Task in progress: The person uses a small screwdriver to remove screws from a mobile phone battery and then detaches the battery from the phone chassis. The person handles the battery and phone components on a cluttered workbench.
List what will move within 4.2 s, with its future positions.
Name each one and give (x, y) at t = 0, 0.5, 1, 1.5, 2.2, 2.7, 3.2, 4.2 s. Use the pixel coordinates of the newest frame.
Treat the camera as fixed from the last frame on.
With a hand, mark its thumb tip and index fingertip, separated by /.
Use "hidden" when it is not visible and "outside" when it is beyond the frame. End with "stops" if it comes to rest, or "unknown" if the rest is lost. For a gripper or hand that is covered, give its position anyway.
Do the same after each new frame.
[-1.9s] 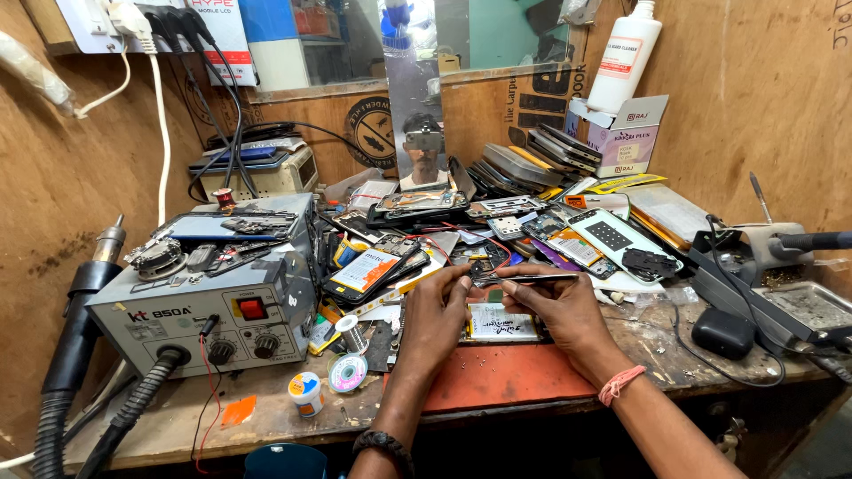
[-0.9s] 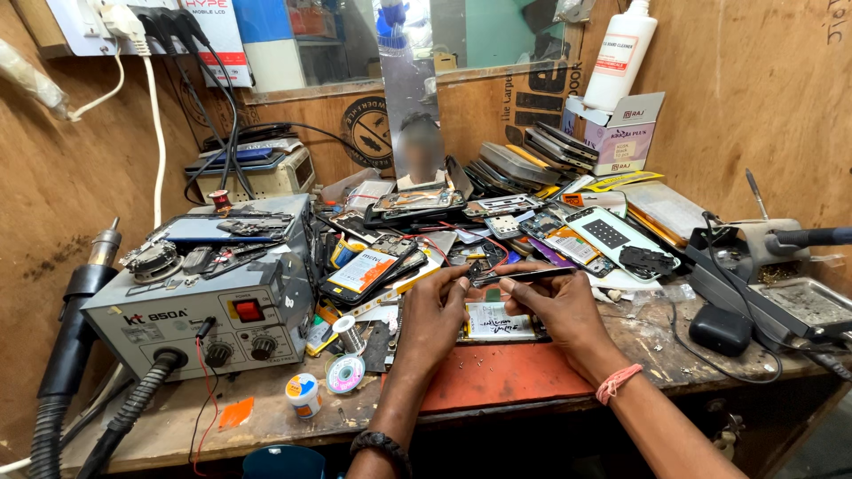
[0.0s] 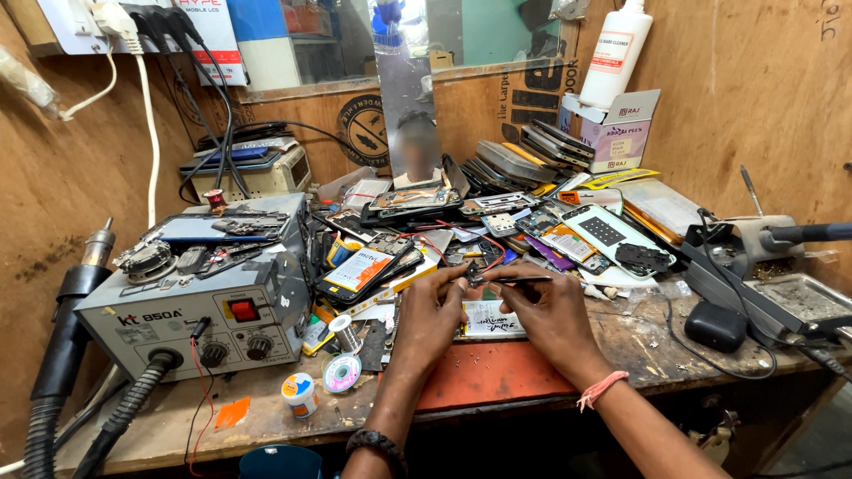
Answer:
thin metal tweezers: (515, 279) (520, 274) (519, 279) (515, 279) (531, 269) (515, 282) (501, 283) (499, 289)
small black phone speaker module: (474, 273) (476, 270) (473, 274) (472, 273) (448, 281) (448, 275) (458, 260) (466, 266)
left hand: (464, 282)/(465, 264) (463, 280)/(463, 265) (463, 280)/(463, 266) (464, 281)/(463, 264) (459, 278)/(462, 267) (457, 275)/(458, 268) (450, 270)/(452, 259) (458, 275)/(461, 268)
right hand: (496, 289)/(486, 273) (496, 286)/(493, 271) (497, 289)/(488, 272) (496, 288)/(488, 273) (523, 261)/(514, 266) (512, 284)/(498, 273) (496, 285)/(497, 275) (487, 293)/(487, 280)

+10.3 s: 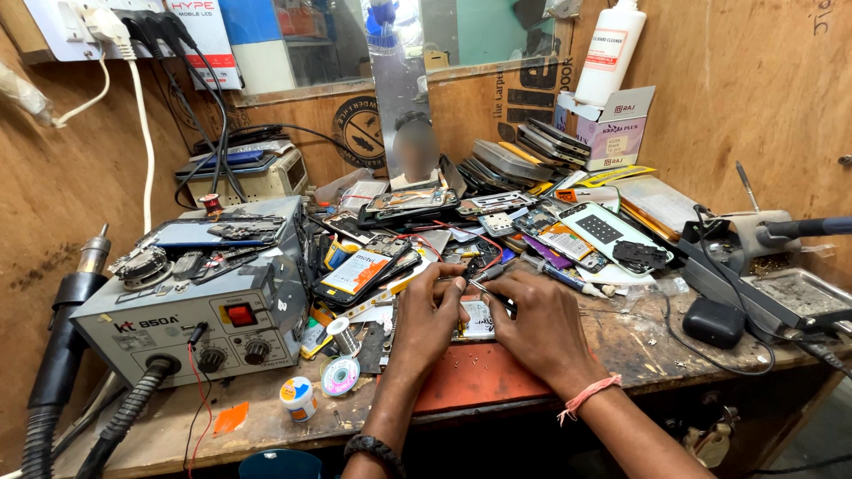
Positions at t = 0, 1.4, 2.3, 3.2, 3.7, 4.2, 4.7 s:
thin metal tweezers: (498, 297) hidden (590, 306) (590, 306) hidden hidden hidden
small black phone speaker module: (469, 270) (450, 264) (479, 280) (488, 273) (513, 266) (533, 272) (530, 292)
left hand: (462, 281)/(462, 273) (440, 273)/(441, 264) (476, 289)/(472, 286) (469, 290)/(471, 278) (509, 335)/(484, 277) (500, 343)/(482, 275) (503, 341)/(482, 274)
right hand: (489, 298)/(488, 288) (536, 273)/(537, 258) (491, 288)/(486, 278) (500, 280)/(497, 275) (522, 265)/(521, 257) (543, 271)/(528, 261) (545, 307)/(539, 289)

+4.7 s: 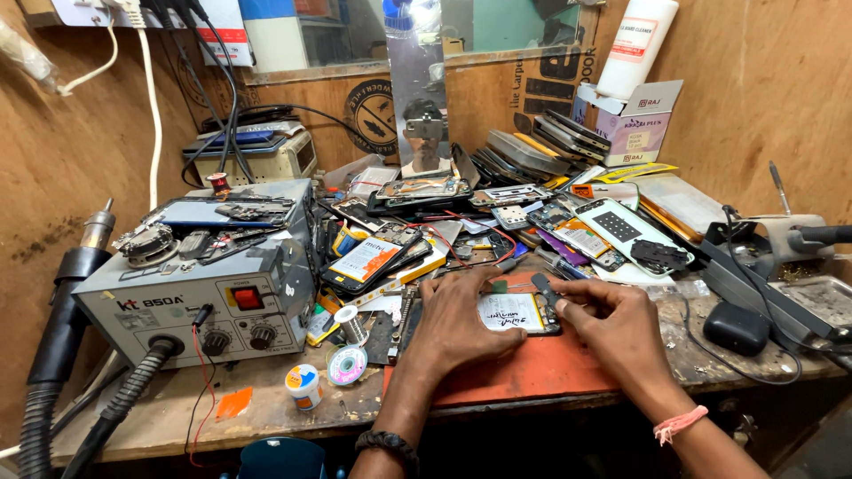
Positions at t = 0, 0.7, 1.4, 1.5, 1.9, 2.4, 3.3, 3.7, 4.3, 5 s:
small black phone speaker module: (546, 290) (548, 308) stops
left hand: (518, 338)/(497, 269) (518, 338)/(497, 274) (517, 340)/(499, 276) (517, 339)/(499, 276) (515, 338)/(499, 275) (516, 337)/(497, 276) (513, 338)/(502, 277) (511, 340)/(514, 301) stops
right hand: (562, 306)/(555, 287) (562, 303)/(552, 304) (557, 312)/(551, 300) (558, 314)/(551, 301) (557, 311)/(554, 293) (559, 315)/(547, 291) (550, 312)/(551, 301) (557, 312)/(549, 299) (547, 322)/(544, 298) (560, 318)/(545, 298)

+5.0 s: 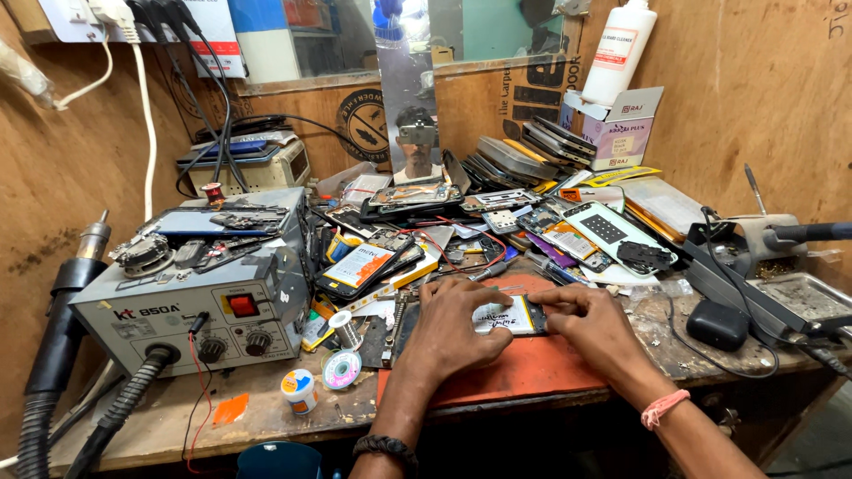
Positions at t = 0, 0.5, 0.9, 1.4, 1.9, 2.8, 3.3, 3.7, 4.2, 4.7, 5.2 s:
opened smartphone with white battery: (486, 317) (485, 318) (486, 318) (486, 317) (489, 315) (488, 309) (488, 311) (486, 315) (475, 315) (472, 313) (479, 282)
left hand: (499, 335)/(504, 305) (501, 337)/(505, 307) (500, 338)/(503, 307) (505, 335)/(504, 305) (513, 341)/(496, 274) (506, 334)/(500, 275) (515, 341)/(502, 280) (519, 337)/(515, 295) (532, 331)/(516, 330) (521, 321)/(522, 302) (510, 312)/(528, 291)
right hand: (551, 321)/(536, 301) (546, 321)/(531, 306) (533, 320)/(533, 309) (549, 320)/(532, 301) (547, 326)/(519, 295) (534, 323)/(514, 292) (533, 314)/(515, 294) (528, 300)/(522, 291) (529, 297)/(522, 300) (531, 290)/(524, 301) (546, 288)/(525, 282)

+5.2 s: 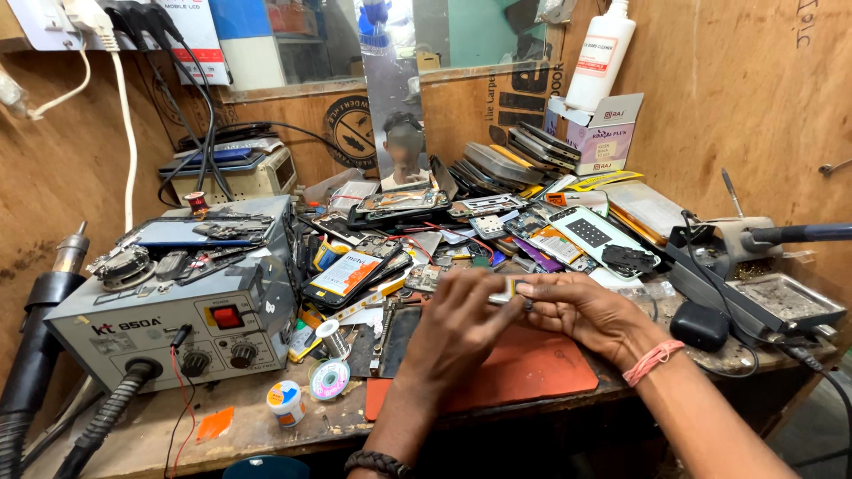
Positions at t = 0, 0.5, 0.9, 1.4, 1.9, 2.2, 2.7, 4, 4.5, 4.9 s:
opened smartphone with white battery: (466, 285) (497, 234) (505, 248) (504, 249) (496, 251) (505, 247) (509, 246) (526, 263) stops
left hand: (498, 315)/(515, 293) (463, 277)/(469, 265) (469, 292)/(480, 280) (477, 304)/(478, 294) (477, 307)/(475, 304) (477, 303)/(474, 291) (476, 301)/(475, 282) (498, 320)/(468, 267) (500, 320)/(467, 264) (491, 304)/(466, 270)
right hand: (533, 288)/(512, 283) (497, 286)/(486, 261) (500, 294)/(492, 274) (498, 292)/(488, 278) (492, 295)/(480, 281) (496, 291)/(487, 276) (497, 288)/(485, 280) (509, 280)/(501, 271) (508, 280)/(498, 271) (511, 278)/(506, 268)

